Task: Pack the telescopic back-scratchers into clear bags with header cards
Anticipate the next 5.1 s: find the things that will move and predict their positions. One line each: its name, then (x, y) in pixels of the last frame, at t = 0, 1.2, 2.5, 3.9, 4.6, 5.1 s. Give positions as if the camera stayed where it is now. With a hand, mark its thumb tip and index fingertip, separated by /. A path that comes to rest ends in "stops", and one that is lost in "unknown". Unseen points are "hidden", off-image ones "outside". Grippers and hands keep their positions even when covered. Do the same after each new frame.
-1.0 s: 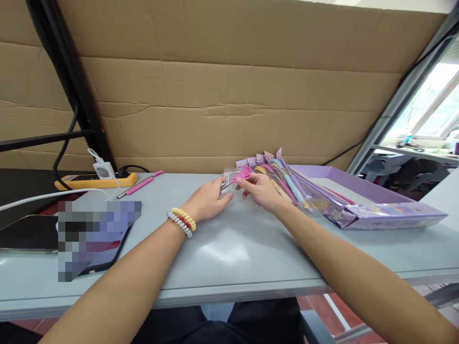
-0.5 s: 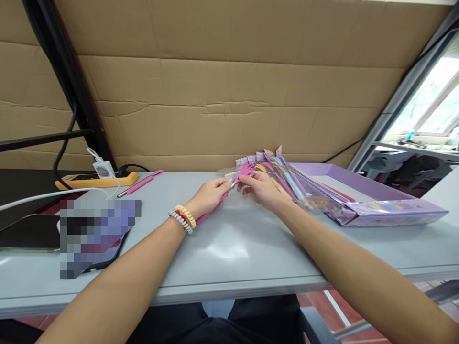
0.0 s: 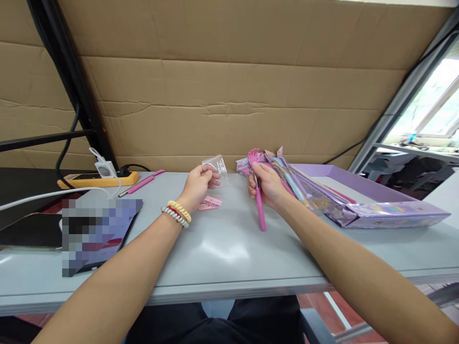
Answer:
pink telescopic back-scratcher: (257, 189) (266, 192) (257, 198) (258, 185) (239, 161) (252, 161)
clear plastic bag: (215, 169) (204, 146) (220, 181) (189, 190) stops
left hand: (212, 172)/(214, 172) (204, 174)/(199, 172) (219, 174)/(218, 174) (236, 185)/(234, 190) (180, 170)/(189, 166) (183, 166)/(185, 166)
right hand: (250, 161)/(255, 171) (253, 179)/(260, 175) (233, 190)/(240, 188) (267, 149)/(259, 171) (306, 143)/(305, 156) (348, 151)/(333, 156)

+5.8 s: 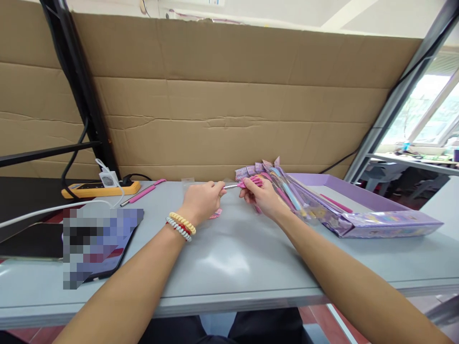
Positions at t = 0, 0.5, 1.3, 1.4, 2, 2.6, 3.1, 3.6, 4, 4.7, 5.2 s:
pink telescopic back-scratcher: (228, 187) (229, 182) (245, 176) (246, 175) (223, 192) (223, 175) (246, 173) (229, 186) (234, 191) (255, 182) (245, 188)
clear plastic bag: (188, 186) (188, 186) (188, 186) (188, 186) (188, 186) (188, 186) (188, 186) (188, 186) (188, 186) (189, 196) (201, 175)
left hand: (224, 190)/(220, 192) (217, 185)/(221, 186) (198, 178)/(199, 178) (196, 178)/(196, 179) (224, 188)/(223, 190) (202, 178)/(203, 181) (186, 177)/(188, 179) (228, 185)/(224, 188) (234, 192)/(233, 184) (197, 205)/(187, 205) (202, 178)/(200, 181)
right hand: (242, 177)/(242, 189) (253, 169)/(256, 180) (321, 169)/(325, 170) (320, 169)/(321, 170) (246, 180)/(244, 185) (266, 160)/(268, 173) (331, 159)/(325, 169) (248, 168)/(246, 185) (237, 182)/(233, 195) (250, 175)/(259, 189) (239, 188)/(250, 197)

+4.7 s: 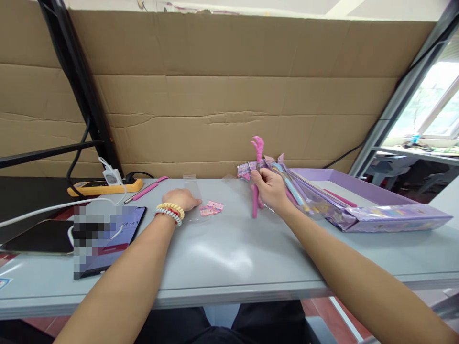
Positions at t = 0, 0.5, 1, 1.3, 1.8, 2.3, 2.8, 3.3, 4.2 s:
pink telescopic back-scratcher: (257, 177) (246, 184) (242, 189) (245, 185) (243, 190) (247, 187) (248, 186) (250, 185) (244, 187)
clear plastic bag: (191, 193) (203, 171) (207, 168) (219, 173) (205, 170) (199, 170) (198, 169) (199, 169) (209, 172)
left hand: (200, 201)/(189, 202) (203, 174)/(201, 177) (213, 167)/(208, 176) (231, 190)/(224, 183) (214, 172)/(212, 175) (206, 167)/(206, 173) (206, 168)/(206, 173) (206, 167)/(206, 174) (212, 168)/(213, 175)
right hand: (251, 171)/(260, 185) (241, 184)/(252, 193) (229, 204)/(245, 197) (233, 195)/(248, 193) (234, 189)/(249, 200) (237, 185)/(253, 196) (239, 183)/(254, 195) (239, 184)/(247, 193) (238, 185)/(249, 196)

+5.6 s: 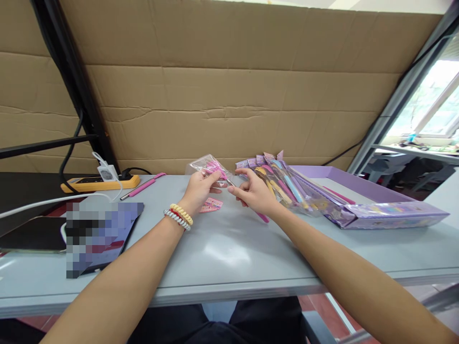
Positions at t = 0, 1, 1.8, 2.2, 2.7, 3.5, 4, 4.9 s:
pink telescopic back-scratcher: (235, 187) (226, 180) (225, 179) (225, 176) (218, 181) (206, 172) (206, 177) (206, 177)
clear plastic bag: (210, 170) (191, 159) (187, 156) (192, 152) (184, 161) (185, 168) (199, 174) (201, 173)
left hand: (222, 169)/(221, 175) (229, 180)/(217, 180) (227, 193)/(222, 182) (238, 197)/(237, 185) (220, 169)/(219, 176) (200, 159)/(201, 168) (218, 170)/(215, 178) (220, 172)/(217, 181)
right hand: (227, 188)/(233, 175) (232, 184)/(233, 178) (231, 190)/(234, 176) (231, 189)/(234, 174) (241, 175)/(232, 175) (242, 188)/(245, 190) (238, 205)/(244, 199) (233, 210)/(232, 197)

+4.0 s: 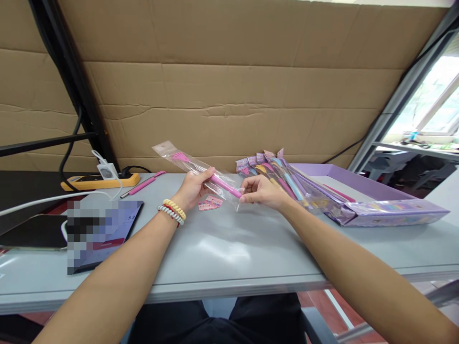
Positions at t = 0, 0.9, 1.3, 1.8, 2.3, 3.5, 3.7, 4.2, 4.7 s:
pink telescopic back-scratcher: (206, 175) (206, 174) (206, 174) (203, 179) (202, 178) (199, 190) (199, 190) (202, 194) (203, 192)
clear plastic bag: (199, 172) (200, 171) (198, 166) (195, 173) (195, 174) (193, 185) (194, 187) (197, 191) (198, 189)
left hand: (218, 168)/(215, 176) (219, 170)/(217, 178) (222, 174)/(223, 181) (174, 148)/(179, 156) unknown
right hand: (238, 202)/(244, 196) (233, 208)/(232, 195) (234, 212)/(228, 198) (234, 212)/(234, 203) (236, 207)/(234, 196) (225, 215)/(227, 215) stops

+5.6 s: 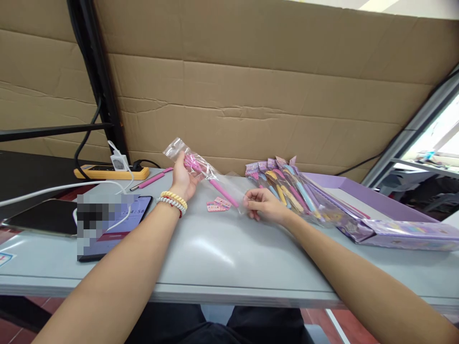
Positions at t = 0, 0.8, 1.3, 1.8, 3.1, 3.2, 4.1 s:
pink telescopic back-scratcher: (209, 179) (211, 177) (214, 185) (226, 175) (253, 181) (256, 179) (259, 176)
clear plastic bag: (205, 176) (210, 177) (211, 180) (221, 166) (258, 172) (266, 164) (269, 164)
left hand: (182, 150)/(194, 158) (211, 169)/(206, 162) (221, 178)/(219, 168) (233, 174)/(227, 169) (251, 207)/(241, 198) (247, 196)/(237, 193) (239, 198)/(235, 192)
right hand: (241, 205)/(246, 207) (255, 209)/(245, 190) (246, 215)/(248, 213) (242, 196)/(251, 198) (241, 213)/(243, 212) (241, 209)/(242, 208) (243, 203)/(243, 203)

